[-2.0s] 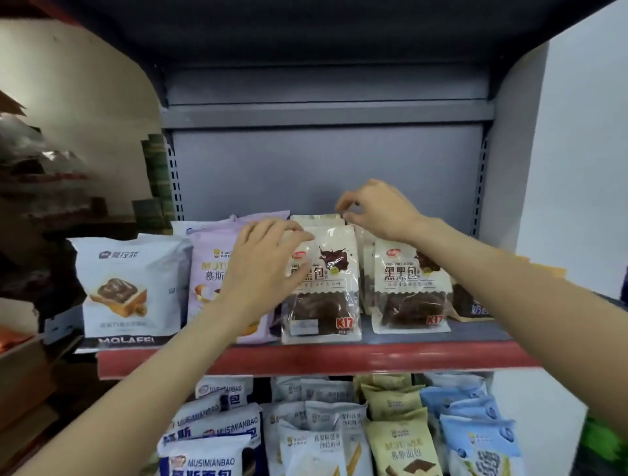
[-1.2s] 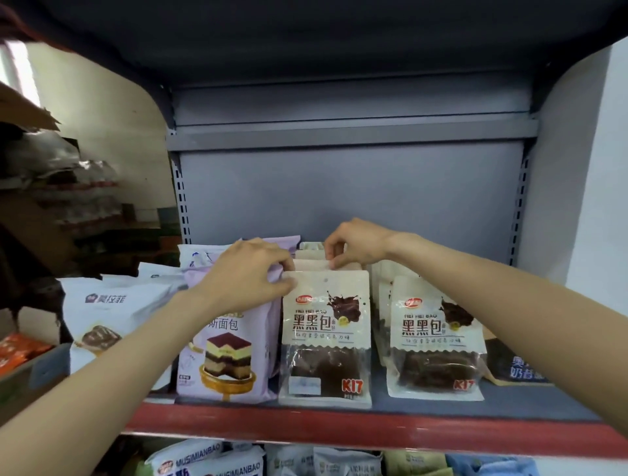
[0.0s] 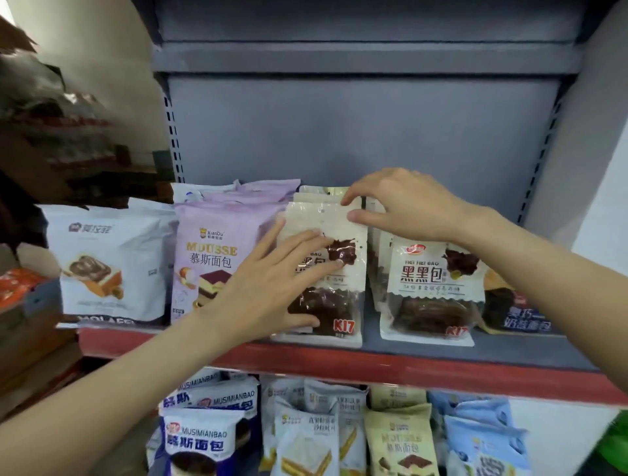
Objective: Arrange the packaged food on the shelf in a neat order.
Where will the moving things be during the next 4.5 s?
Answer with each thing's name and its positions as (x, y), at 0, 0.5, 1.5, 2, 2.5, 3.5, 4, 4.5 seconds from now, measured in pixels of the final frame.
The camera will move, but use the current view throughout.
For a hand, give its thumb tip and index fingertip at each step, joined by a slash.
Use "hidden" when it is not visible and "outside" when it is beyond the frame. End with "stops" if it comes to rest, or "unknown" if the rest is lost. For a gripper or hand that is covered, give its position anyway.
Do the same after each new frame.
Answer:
cream chocolate bread packet: (324, 277) (329, 271) (338, 273) (338, 276) (338, 276) (344, 276) (336, 270) (335, 269)
cream chocolate bread packet: (325, 198) (326, 196) (329, 195) (334, 194) (354, 195) (354, 195) hidden hidden
cream chocolate bread packet: (432, 287) (432, 287) (432, 287) (432, 287) (432, 287) (432, 287) (435, 278) (427, 275)
left hand: (313, 325)/(329, 260) (328, 326)/(345, 260) (328, 332)/(349, 267) (329, 256)/(336, 209) (328, 246)/(336, 212) (349, 236)/(354, 208) (348, 313)/(353, 264) (345, 320)/(353, 267)
right hand: (347, 209)/(341, 200) (362, 181)/(356, 181) (345, 198)/(351, 205) (354, 203)/(338, 197) (354, 180)/(345, 174) (394, 156)/(383, 156) (414, 333)/(403, 273) (408, 321)/(396, 265)

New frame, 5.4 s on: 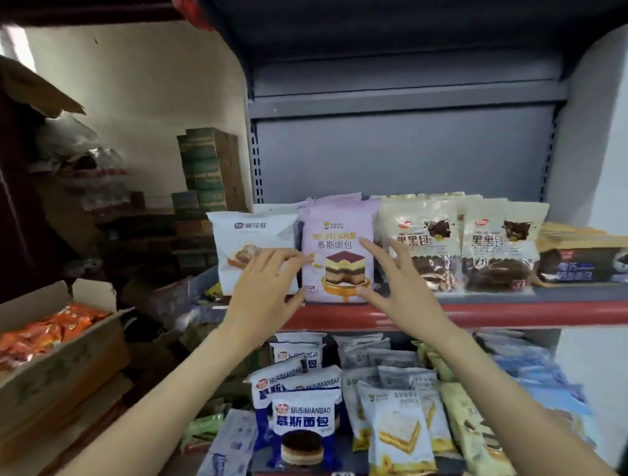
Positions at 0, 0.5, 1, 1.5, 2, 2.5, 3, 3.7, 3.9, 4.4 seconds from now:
purple mousse bread packet: hidden hidden hidden (345, 196) (333, 207) (343, 207) stops
left hand: (304, 285)/(305, 258) (350, 272)/(320, 217) (349, 273)/(318, 209) (300, 167)/(306, 162) (303, 210)/(308, 202) (322, 208)/(316, 204) (307, 193)/(313, 194) (307, 196)/(309, 194) (302, 192)/(312, 195) (312, 214)/(316, 204)
right hand: (354, 286)/(360, 236) (351, 287)/(354, 229) (354, 286)/(354, 224) (382, 178)/(370, 173) (355, 199)/(350, 195) (368, 198)/(366, 196) (362, 194)/(356, 196) (356, 199)/(354, 199) (356, 199)/(350, 199) (352, 193)/(350, 194)

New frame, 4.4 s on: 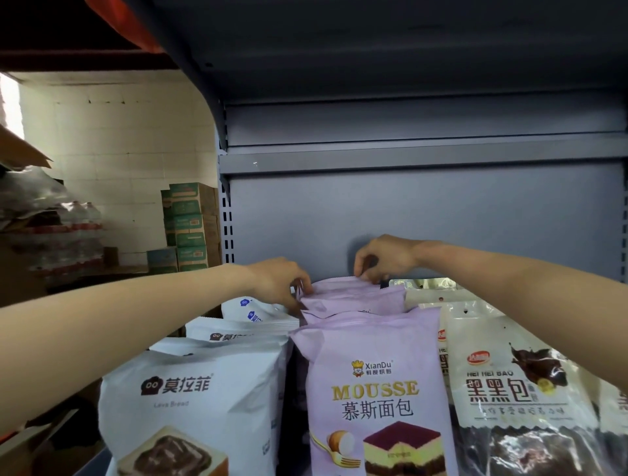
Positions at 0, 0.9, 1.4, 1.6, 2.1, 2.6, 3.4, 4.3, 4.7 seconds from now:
purple mousse bread packet: (379, 407) (379, 407) (379, 407) (379, 407) (379, 407) (377, 406) (374, 394) (386, 403) (386, 403)
left hand: (307, 309)/(312, 292) (301, 285)/(311, 286) (302, 274)/(300, 276) (298, 278)/(307, 283) (358, 270)/(355, 269) outside/(355, 365) outside/(334, 344) outside (80, 417)/(113, 382)
right hand: (365, 276)/(360, 275) (372, 283)/(369, 285) (383, 277)/(380, 286) (375, 283)/(370, 283) (411, 259)/(398, 246) outside/(425, 367) (428, 468)/(409, 343) outside outside/(168, 394)

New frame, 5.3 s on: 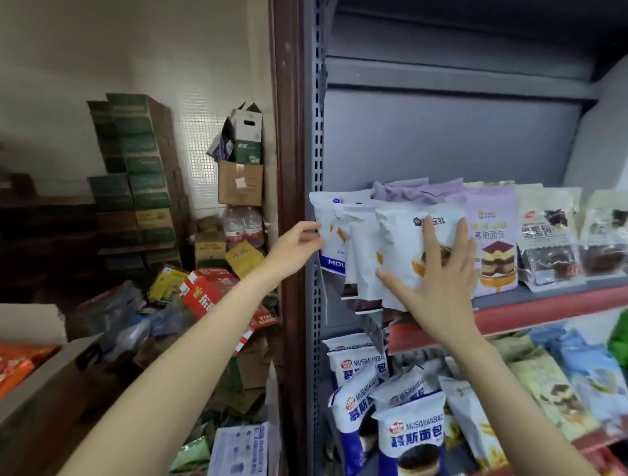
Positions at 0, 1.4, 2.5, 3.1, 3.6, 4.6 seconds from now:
white Molafei bread packet: (422, 257) (421, 262) (414, 266) (398, 257) (390, 253) (389, 254)
white Molafei bread packet: (365, 255) (365, 255) (365, 255) (359, 245) (355, 235) (371, 199)
white and blue Molafei packet: (332, 234) (331, 240) (354, 206) (356, 191) stops
left hand: (324, 237)/(321, 222) (356, 203)/(356, 197) (353, 211)/(343, 212) (363, 198)/(360, 193) (344, 198)/(347, 191) (396, 224)/(337, 201)
right hand: (375, 266)/(425, 216) (388, 260)/(373, 206) (396, 287)/(394, 227) (387, 285)/(381, 234) (382, 286)/(373, 222) (387, 240)/(394, 201)

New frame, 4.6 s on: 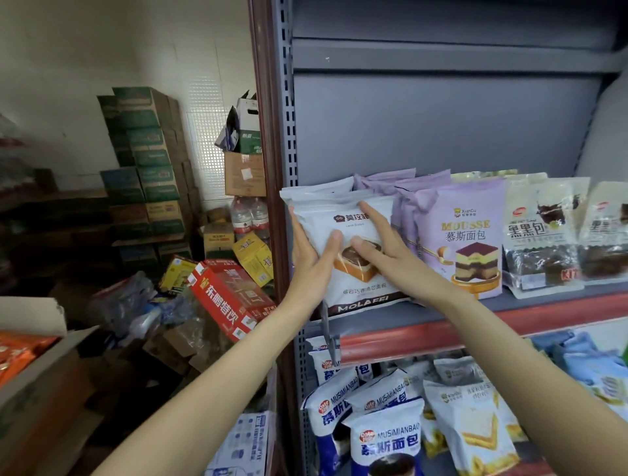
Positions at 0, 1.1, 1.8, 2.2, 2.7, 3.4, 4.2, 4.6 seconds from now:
white Molafei bread packet: (319, 199) (328, 204) (322, 203) (332, 209) (332, 211) hidden hidden hidden
left hand: (349, 227)/(295, 200) (298, 204)/(308, 194) (312, 223)/(301, 213) (321, 220)/(300, 217) (345, 257)/(307, 216) (315, 262)/(303, 228) outside outside/(327, 448)
right hand: (346, 242)/(357, 199) (337, 266)/(364, 200) (337, 264)/(365, 202) (336, 277)/(366, 203) (345, 284)/(367, 214) (363, 289)/(374, 233) outside outside/(439, 444)

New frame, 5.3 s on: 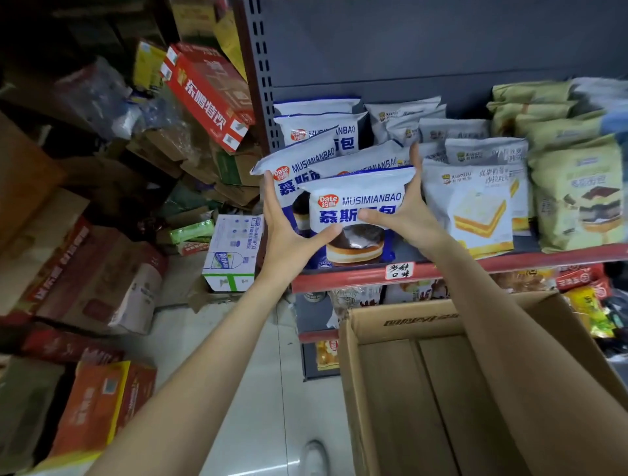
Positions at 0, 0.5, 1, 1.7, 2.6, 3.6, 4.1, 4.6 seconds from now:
blue-white Musimianbao packet: (355, 218) (341, 226) (329, 226) (327, 227) (325, 227) (328, 236) stops
blue-white Musimianbao packet: (358, 162) (322, 182) (319, 175) (318, 174) (319, 173) (344, 181) (343, 181) (341, 174)
blue-white Musimianbao packet: (296, 175) (308, 157) (310, 151) (311, 151) (318, 151) (318, 155) (325, 157) (324, 152)
blue-white Musimianbao packet: (320, 131) (320, 131) (320, 131) (320, 131) (320, 131) (336, 138) (314, 138) (323, 132)
left hand: (342, 223)/(269, 170) (327, 234)/(265, 168) (338, 228)/(264, 170) (328, 215)/(251, 146) (325, 210)/(253, 157) (359, 180)/(332, 150) (357, 178)/(338, 150) (349, 172)/(337, 145)
right hand: (354, 212)/(415, 145) (346, 227)/(390, 158) (349, 216)/(382, 165) (342, 219)/(371, 143) (348, 219)/(360, 152) (344, 131)/(342, 122) (325, 125)/(316, 120) (341, 103)/(334, 91)

